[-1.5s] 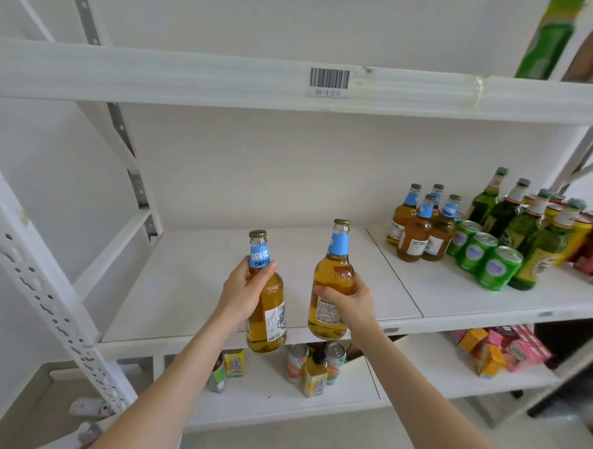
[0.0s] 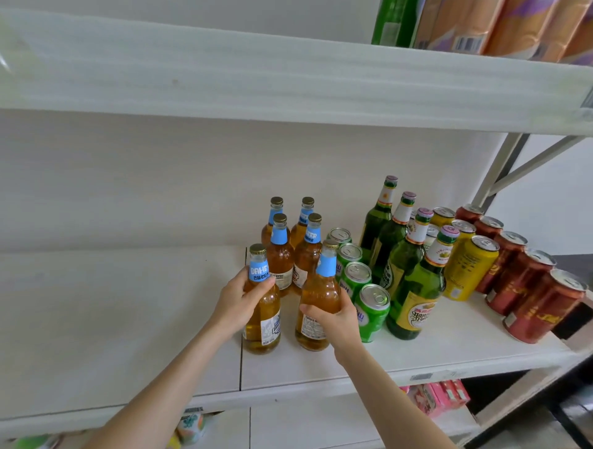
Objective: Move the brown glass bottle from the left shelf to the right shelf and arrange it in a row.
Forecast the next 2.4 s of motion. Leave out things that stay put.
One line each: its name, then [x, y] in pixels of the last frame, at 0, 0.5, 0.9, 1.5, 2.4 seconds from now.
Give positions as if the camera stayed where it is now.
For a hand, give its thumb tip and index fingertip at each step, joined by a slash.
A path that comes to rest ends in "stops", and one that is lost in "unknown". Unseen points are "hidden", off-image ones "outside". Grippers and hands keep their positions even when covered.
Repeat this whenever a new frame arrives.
brown glass bottle with blue neck label: [261, 307] [273, 291] [276, 291] stops
brown glass bottle with blue neck label: [320, 302] [317, 289] [317, 289] [316, 289] [314, 285]
left hand: [273, 277]/[268, 264] [285, 270]/[281, 256] [287, 275]/[281, 261] [274, 318]/[262, 299] [276, 315]/[262, 295]
right hand: [300, 308]/[321, 288] [297, 299]/[320, 274] [297, 306]/[321, 275] [309, 314]/[329, 286] [308, 309]/[326, 281]

